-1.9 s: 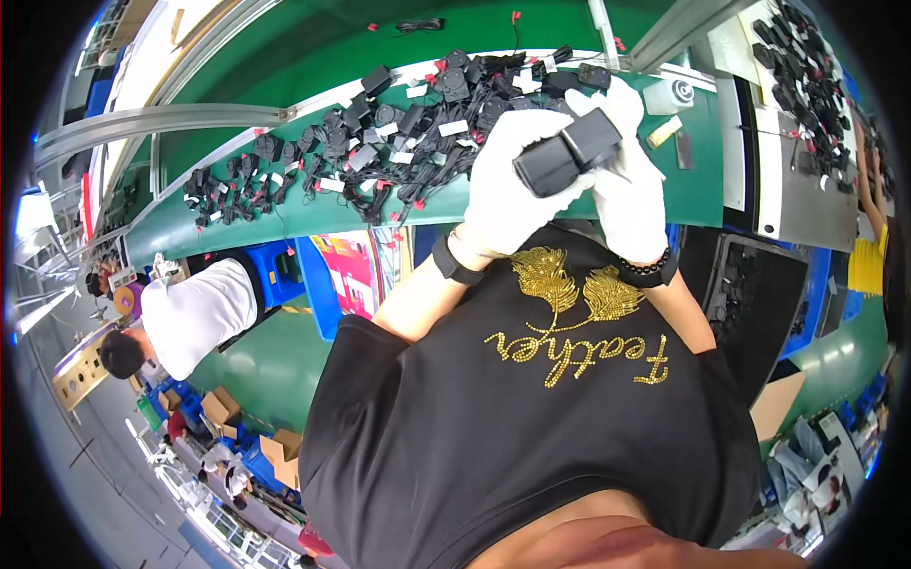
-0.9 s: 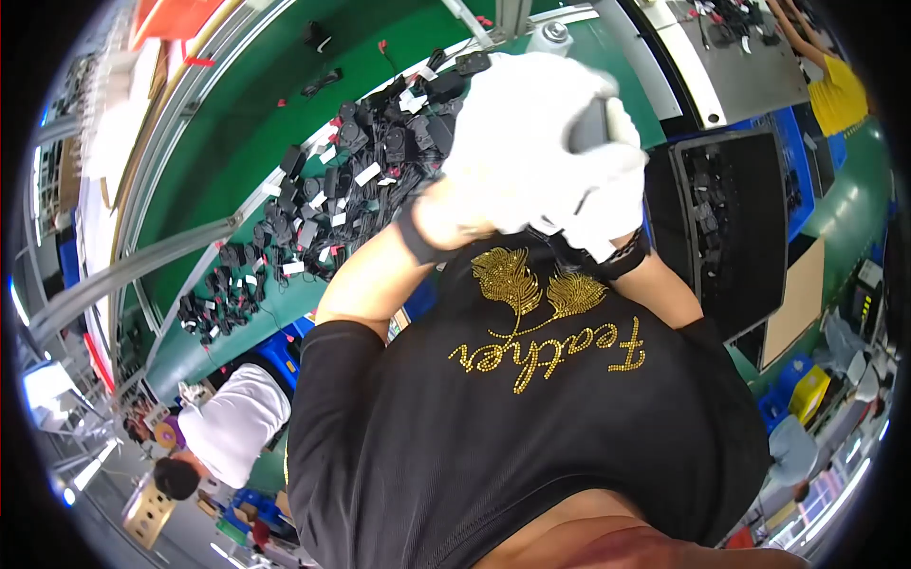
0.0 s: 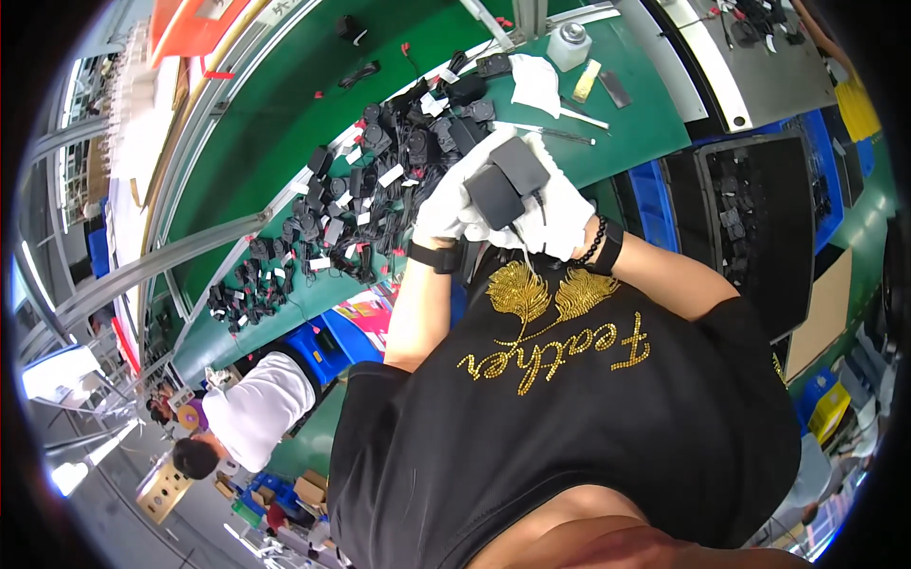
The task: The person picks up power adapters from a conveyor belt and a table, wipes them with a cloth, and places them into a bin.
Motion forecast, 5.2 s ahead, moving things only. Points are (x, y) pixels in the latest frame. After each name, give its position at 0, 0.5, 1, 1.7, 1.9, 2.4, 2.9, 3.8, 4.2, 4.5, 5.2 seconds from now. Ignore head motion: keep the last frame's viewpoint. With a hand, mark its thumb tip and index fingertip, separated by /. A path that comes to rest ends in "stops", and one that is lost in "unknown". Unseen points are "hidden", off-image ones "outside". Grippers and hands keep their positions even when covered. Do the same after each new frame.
black power adapter: (492, 196) (455, 192) (444, 179) (449, 157) (447, 164) (461, 157) (472, 176) (469, 167) (449, 145) (470, 131) (828, 210)
black power adapter: (520, 165) (476, 177) (467, 162) (484, 135) (481, 143) (499, 162) (504, 176) (509, 173) (485, 134) (501, 118) (825, 219)
white wiping cloth: (535, 83) (528, 79) (588, 24) (600, 28) (546, 49) (507, 133) (480, 133) (486, 120) (500, 113) stops
left hand: (473, 188)/(507, 146) (418, 169)/(462, 151) (403, 152)/(453, 135) (404, 129)/(469, 107) (396, 135)/(463, 112) (423, 121)/(484, 117) (457, 151)/(491, 112) (500, 184)/(488, 125) (402, 117)/(472, 98) (501, 141)/(451, 93) (823, 243)/(844, 182)
right hand: (532, 137)/(481, 160) (512, 80)/(514, 60) (580, 37)/(587, 15) (593, 29)/(603, 9) (553, 66)/(534, 45) (517, 155)/(496, 142) (496, 169)/(462, 139) (490, 148)/(461, 126) (534, 118)/(527, 79) (516, 160)/(523, 106) (806, 238)/(837, 191)

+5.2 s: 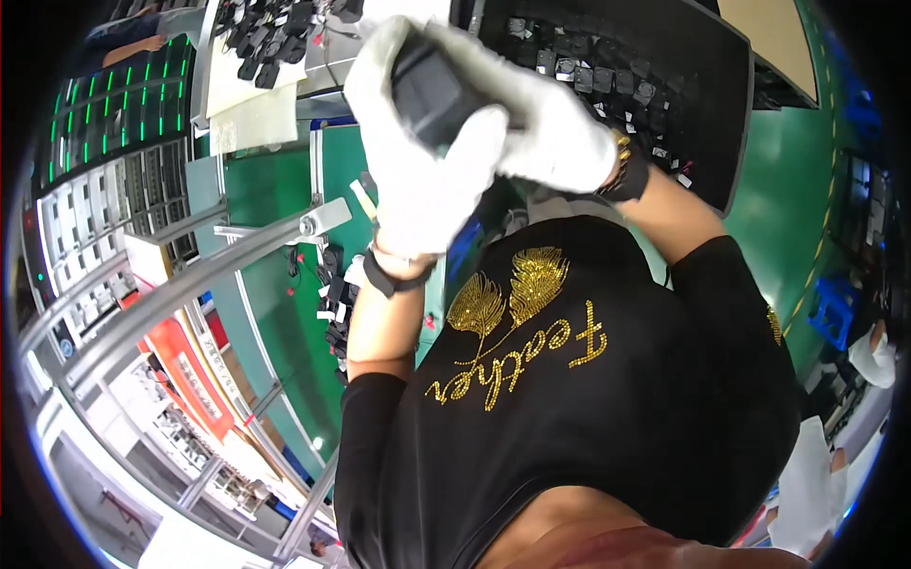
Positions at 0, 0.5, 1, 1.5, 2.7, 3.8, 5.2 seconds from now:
black power adapter: (431, 97) (539, 5) (557, 97) (569, 105) hidden hidden hidden
black power adapter: (463, 88) (573, 95) hidden hidden hidden hidden hidden
black power adapter: hidden hidden hidden hidden (351, 277) (321, 384) (351, 375)
black power adapter: hidden hidden hidden hidden hidden (289, 297) (343, 357)
left hand: (494, 112)/(396, 32) (581, 23)/outside (575, 111)/(543, 83) (580, 114)/(553, 93) (353, 285)/(345, 272) (313, 400)/(306, 373) (338, 384)/(332, 359)
right hand: (462, 170)/(435, 27) (580, 99)/(578, 89) (578, 111)/(578, 111) (591, 123)/(593, 105) (324, 277)/(309, 265) (285, 309)/(283, 297) (358, 365)/(317, 349)

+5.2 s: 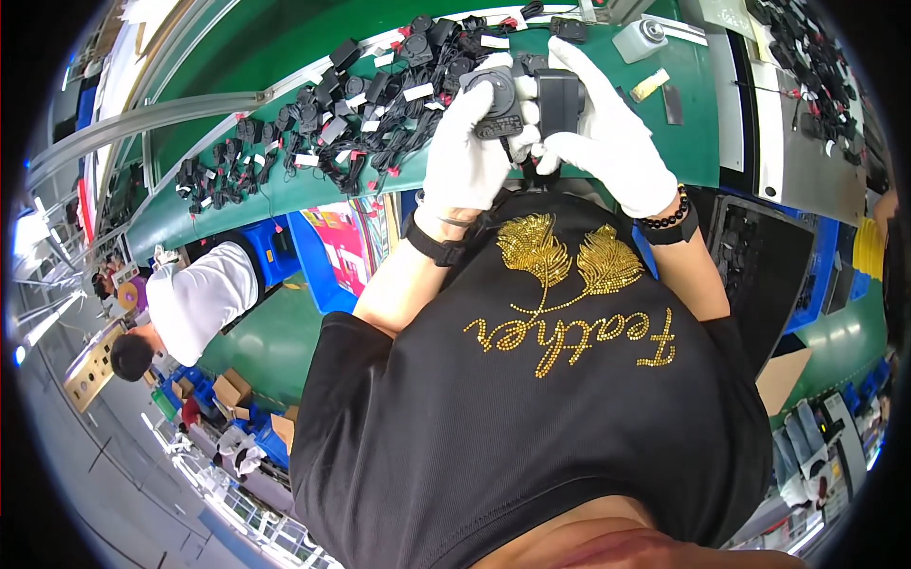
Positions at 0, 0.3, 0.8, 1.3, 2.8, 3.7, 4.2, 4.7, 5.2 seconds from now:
black power adapter: (492, 104) (503, 112) (491, 107) (497, 105) (540, 140) (601, 125) (616, 155) (628, 180) (640, 164)
black power adapter: (557, 102) (572, 107) (581, 104) (575, 110) (601, 100) (627, 109) (646, 152) (660, 190) (683, 175)
left hand: (474, 84)/(502, 63) (489, 95)/(519, 70) (451, 88)/(484, 64) (454, 88)/(485, 61) (573, 164)/(546, 106) (598, 175)/(606, 95) (709, 150)/(690, 136) (704, 164)/(725, 168) (664, 154)/(654, 139)
right hand: (553, 133)/(550, 51) (583, 84)/(559, 59) (574, 108)/(576, 54) (565, 147)/(581, 58) (592, 81)/(625, 69) (668, 100)/(634, 65) (605, 168)/(626, 131) (620, 195)/(674, 150) (714, 185)/(673, 136)

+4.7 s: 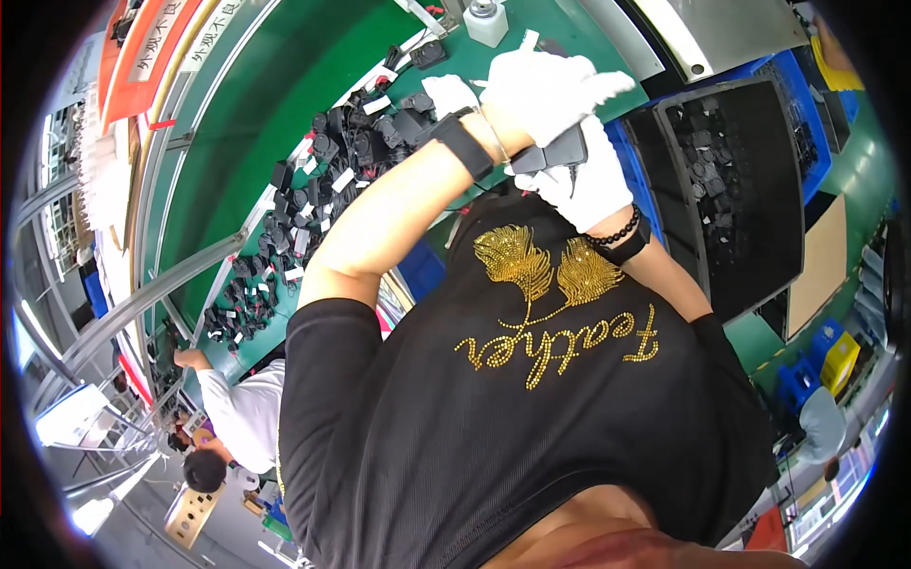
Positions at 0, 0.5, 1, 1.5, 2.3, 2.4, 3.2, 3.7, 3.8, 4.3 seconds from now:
black power adapter: (528, 158) (521, 138) (475, 158) (483, 165) (622, 167) (636, 175) (758, 130) hidden hidden hidden
black power adapter: (564, 147) (566, 120) (490, 122) (494, 125) (631, 149) (645, 156) (772, 135) hidden hidden hidden
left hand: (589, 95)/(613, 83) (536, 114)/(529, 105) (483, 118)/(481, 113) (481, 123)/(473, 112) (673, 176)/(659, 117) (691, 179)/(678, 130) (594, 140)/(587, 137) (552, 204)/(545, 195) (543, 206)/(534, 197) (434, 126)/(399, 116)
right hand: (526, 175)/(557, 101) (595, 109)/(540, 90) (510, 123)/(499, 120) (513, 127)/(501, 116) (625, 178)/(591, 152) (618, 192)/(599, 151) (758, 142)/(778, 104) (659, 155)/(642, 125) (659, 147)/(642, 124) (683, 128)/(680, 107)

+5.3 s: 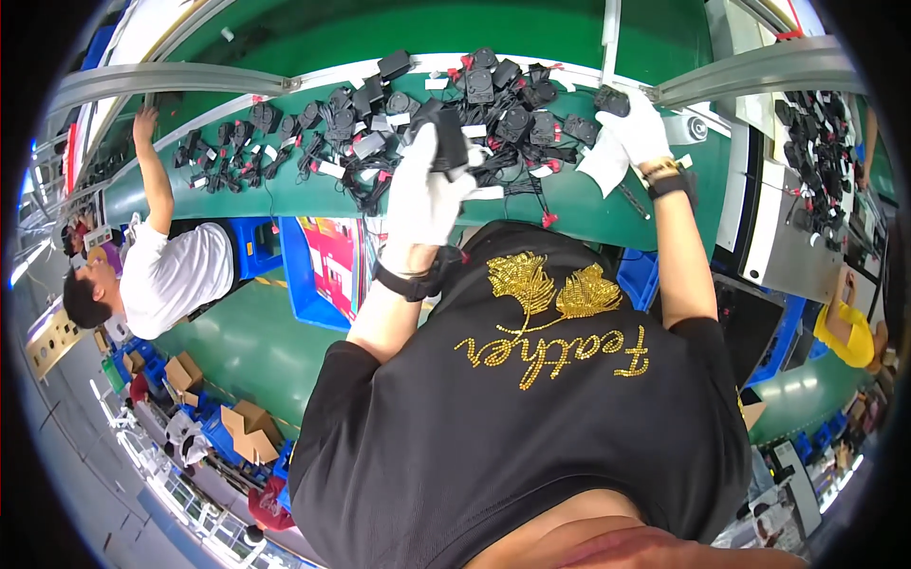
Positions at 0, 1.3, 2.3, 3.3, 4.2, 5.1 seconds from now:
black power adapter: (444, 138) (582, 223) (589, 234) (594, 226) (609, 235) (626, 237)
black power adapter: (612, 101) (647, 225) (684, 209) (657, 216) (609, 285) (654, 235)
left hand: (418, 125)/(450, 121) (588, 197)/(586, 184) (564, 176)/(610, 207) (567, 163)/(613, 198) (600, 197)/(621, 201) (601, 191)/(643, 200)
right hand: (602, 116)/(617, 90) (625, 236)/(658, 193) (652, 214)/(702, 181) (675, 225)/(682, 178) (599, 303)/(621, 263) (660, 242)/(670, 214)

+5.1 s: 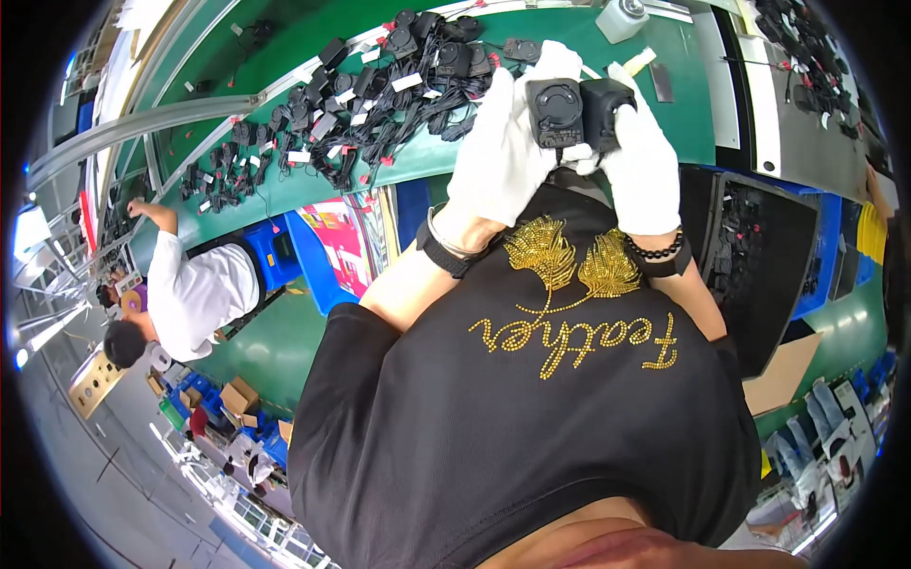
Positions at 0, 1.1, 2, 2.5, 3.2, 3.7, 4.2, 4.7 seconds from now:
black power adapter: (555, 112) (685, 147) (739, 216) (750, 215) (820, 314) hidden hidden hidden
black power adapter: (606, 114) (730, 170) (763, 228) (761, 231) (826, 325) hidden hidden hidden
black power adapter: hidden hidden hidden hidden hidden hidden (485, 111) (443, 68)
left hand: (496, 69)/(562, 70) (698, 148)/(701, 67) (753, 201)/(747, 182) (752, 264)/(765, 202) (722, 199)/(714, 184) (643, 234)/(637, 215) (513, 118)/(483, 95) (463, 67)/(440, 57)
right hand: (614, 117)/(612, 82) (764, 175)/(705, 118) (773, 230)/(760, 224) (774, 228)/(744, 221) (812, 323)/(828, 289) (686, 252)/(687, 215) (694, 236)/(693, 211) (664, 100)/(661, 79)

